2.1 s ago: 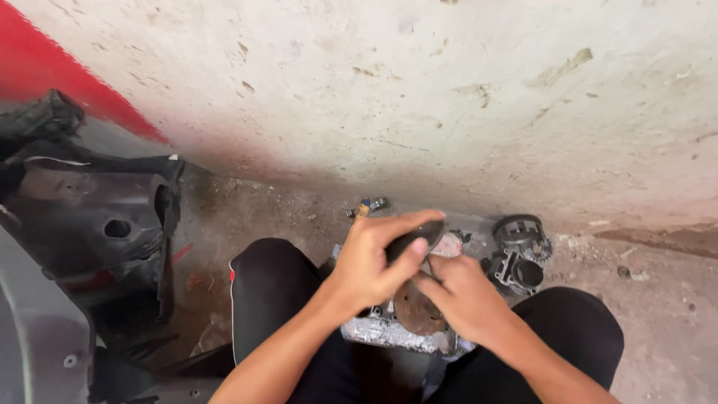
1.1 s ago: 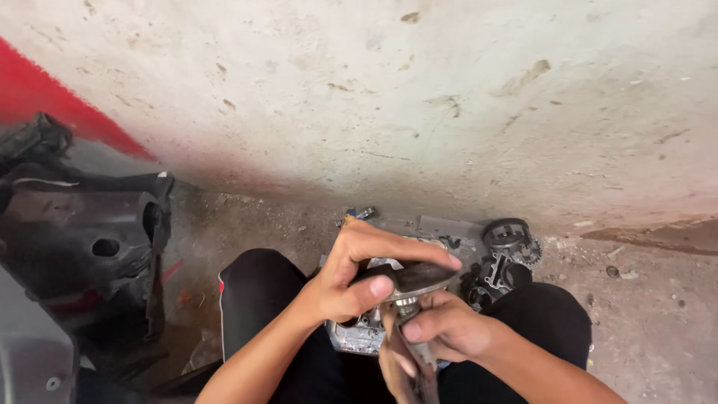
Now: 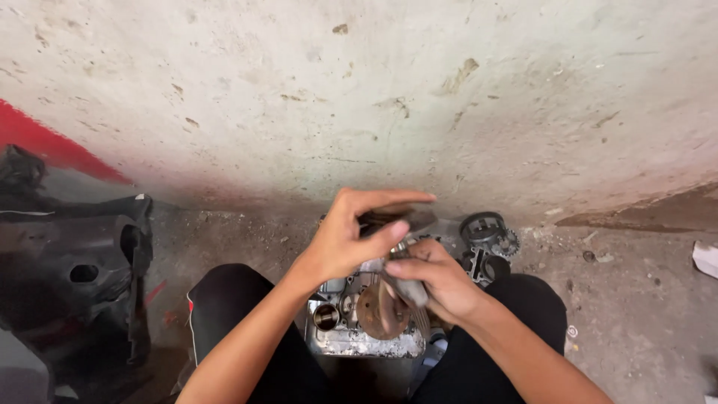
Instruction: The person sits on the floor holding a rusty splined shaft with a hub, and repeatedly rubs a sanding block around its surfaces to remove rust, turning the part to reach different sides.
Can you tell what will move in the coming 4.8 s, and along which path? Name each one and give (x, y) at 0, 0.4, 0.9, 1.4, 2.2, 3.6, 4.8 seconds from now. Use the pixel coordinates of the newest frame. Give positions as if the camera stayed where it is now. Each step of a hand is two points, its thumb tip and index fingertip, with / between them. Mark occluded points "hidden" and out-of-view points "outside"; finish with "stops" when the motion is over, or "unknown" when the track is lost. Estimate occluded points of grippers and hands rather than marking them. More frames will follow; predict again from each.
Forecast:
splined metal shaft with gear hub: (398, 238) (398, 229) (384, 240) (365, 237) (376, 241) (369, 244) (367, 253)
folded brown sandpaper piece: (408, 287) (414, 275) (419, 262) (398, 273) (396, 276) (396, 274) (391, 289)
left hand: (404, 232)/(428, 200) (412, 225)/(408, 191) (371, 222)/(381, 178) (335, 215)/(376, 184) (343, 214)/(392, 197) (339, 233)/(380, 194) (335, 236)/(384, 198)
right hand: (393, 267)/(397, 290) (389, 260)/(380, 262) (424, 232)/(395, 240) (413, 244)/(386, 251) (395, 250)/(388, 293) (386, 248)/(393, 291) (388, 259)/(389, 309)

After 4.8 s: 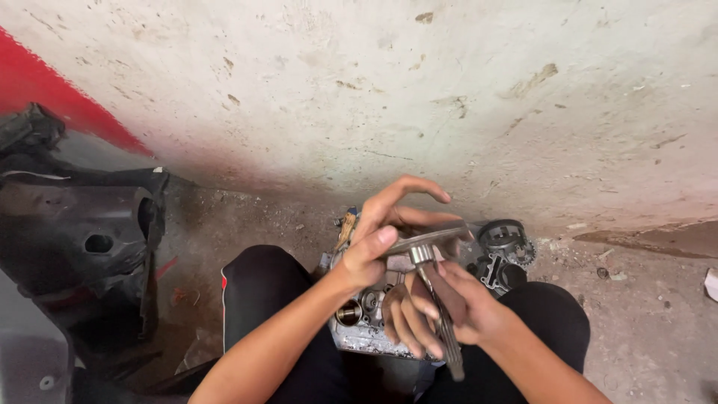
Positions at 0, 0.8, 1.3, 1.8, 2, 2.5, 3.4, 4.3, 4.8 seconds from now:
splined metal shaft with gear hub: (422, 255) (426, 258) (408, 236) (412, 230) (425, 246) (422, 227) (424, 236) (426, 265) (426, 244)
folded brown sandpaper piece: (444, 294) (441, 303) (409, 286) (419, 286) hidden hidden hidden (438, 305) (431, 287)
left hand: (394, 235)/(443, 196) (405, 229)/(451, 207) (434, 233)/(425, 185) (435, 229)/(437, 175) (439, 256)/(427, 185) (442, 228)/(410, 175) (444, 241)/(418, 187) (405, 244)/(440, 190) (431, 233)/(429, 184)
right hand: (443, 262)/(439, 315) (436, 271)/(431, 316) (396, 265)/(395, 284) (406, 260)/(409, 281) (402, 277)/(402, 278) (412, 262)/(406, 269) (406, 265)/(405, 261) (432, 284)/(427, 315) (410, 266)/(402, 280)

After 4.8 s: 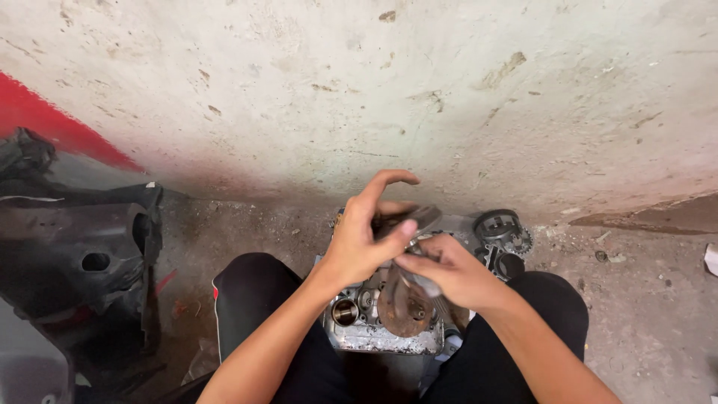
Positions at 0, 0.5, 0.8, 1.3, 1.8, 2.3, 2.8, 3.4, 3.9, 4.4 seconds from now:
splined metal shaft with gear hub: (414, 238) (407, 228) (411, 268) (413, 242) (404, 220) (389, 216) (393, 207) (376, 193) (380, 188) (385, 223)
folded brown sandpaper piece: (423, 281) (423, 295) (423, 305) (429, 285) (442, 269) (451, 256) (460, 246) (459, 228) (455, 229) (464, 226)
left hand: (414, 226)/(411, 179) (423, 230)/(403, 178) (389, 247)/(422, 189) (410, 223)/(412, 180) (414, 221)/(392, 176) (355, 196)/(344, 164) (350, 170)/(373, 159) (340, 195)/(388, 186) (343, 179)/(388, 167) (349, 169)/(421, 179)
right hand: (402, 261)/(395, 276) (405, 265)/(413, 266) (410, 283)/(396, 285) (414, 262)/(424, 292) (404, 256)/(412, 252) (437, 256)/(429, 247) (476, 228)/(465, 225) (467, 214)/(449, 218) (463, 216)/(447, 217) (471, 215)/(456, 220)

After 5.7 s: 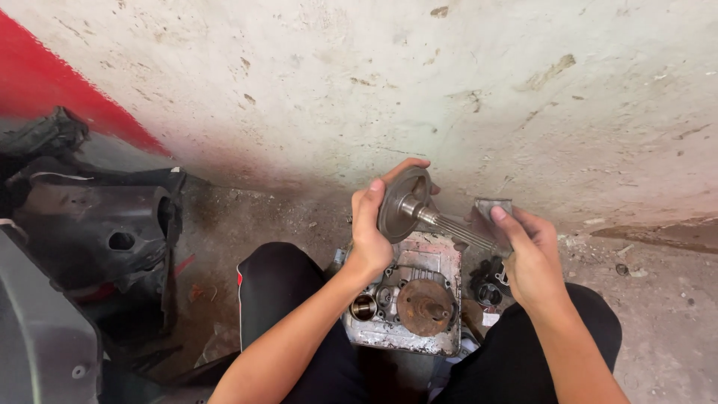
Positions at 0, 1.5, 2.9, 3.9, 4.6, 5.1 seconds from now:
splined metal shaft with gear hub: (424, 213) (428, 233) (434, 236) (424, 231) (429, 237) (430, 238)
folded brown sandpaper piece: (490, 222) (499, 226) (462, 213) (453, 245) (458, 245) (462, 250)
left hand: (375, 178)/(425, 164) (405, 223)/(438, 188) (413, 221)/(440, 190) (403, 220)/(434, 186) (410, 225)/(442, 192) (412, 226)/(441, 193)
right hand: (499, 213)/(482, 209) (524, 216)/(480, 208) (484, 230)/(461, 209) (474, 247)/(467, 226) (468, 232)/(440, 227) (472, 238)/(443, 230)

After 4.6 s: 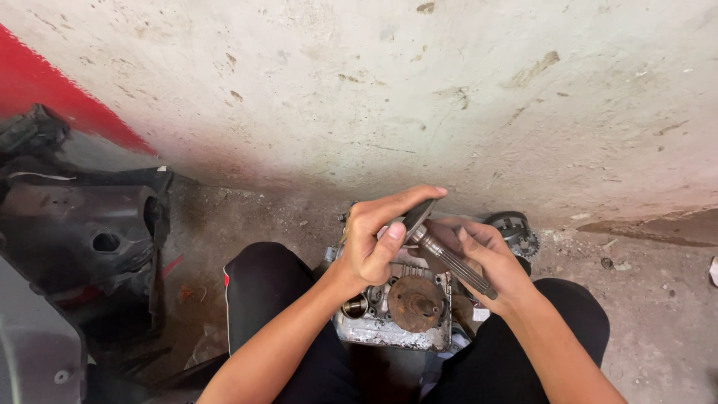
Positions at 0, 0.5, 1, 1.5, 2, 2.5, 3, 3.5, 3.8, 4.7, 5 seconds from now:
splined metal shaft with gear hub: (422, 237) (423, 238) (429, 242) (433, 244) (435, 246) (417, 233) (420, 233) (416, 231) (416, 231) (423, 240) (426, 243)
folded brown sandpaper piece: (451, 244) (455, 248) (467, 252) (471, 267) (476, 274) (449, 259) (450, 241) (434, 243) (437, 246) (451, 256) (453, 258)
left hand: (402, 225)/(435, 191) (404, 226)/(433, 191) (420, 237)/(445, 202) (426, 238)/(447, 205) (428, 239)/(449, 207) (408, 221)/(428, 191) (408, 221)/(425, 191) (405, 215)/(421, 190) (406, 214)/(421, 190) (418, 231)/(434, 202) (426, 236)/(436, 206)
right hand: (462, 230)/(433, 225) (465, 236)/(436, 228) (444, 262)/(434, 242) (453, 244)/(439, 245) (451, 263)/(446, 256) (438, 244)/(422, 239) (430, 253)/(437, 222) (430, 244)/(421, 229) (423, 251)/(422, 228) (427, 262)/(423, 253) (426, 263)/(424, 249)

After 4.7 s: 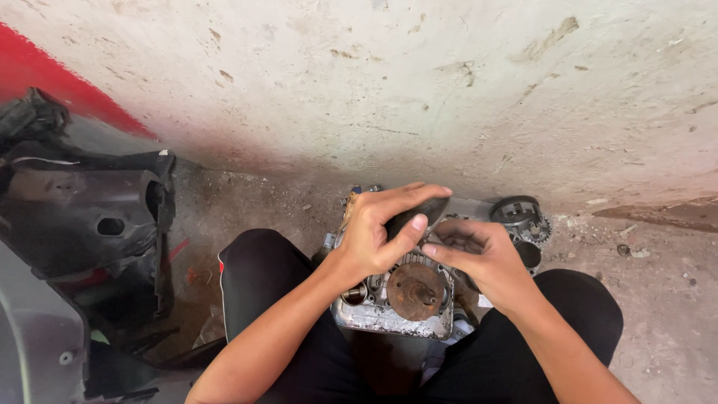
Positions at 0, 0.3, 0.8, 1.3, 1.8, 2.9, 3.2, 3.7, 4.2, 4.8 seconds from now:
splined metal shaft with gear hub: (427, 230) (430, 233) (430, 239) (427, 215) (416, 207) (415, 191) (422, 215) (445, 246) (455, 255) (449, 228)
folded brown sandpaper piece: (458, 246) (459, 249) (466, 247) (474, 242) (471, 230) (465, 212) (482, 233) (502, 290) (499, 297) (499, 273)
left hand: (422, 220)/(440, 190) (430, 225)/(442, 193) (434, 228)/(448, 196) (425, 197)/(442, 161) (406, 187)/(431, 129) (419, 195)/(435, 128) (425, 211)/(447, 132) (442, 231)/(477, 168) (456, 260)/(483, 185) (455, 217)/(477, 156)
right hand: (431, 252)/(428, 243) (430, 254)/(429, 238) (441, 254)/(435, 241) (442, 228)/(430, 218) (439, 200)/(417, 207) (429, 219)/(423, 200) (454, 200)/(430, 200) (459, 254)/(442, 268) (449, 267)/(444, 276) (454, 233)/(438, 244)

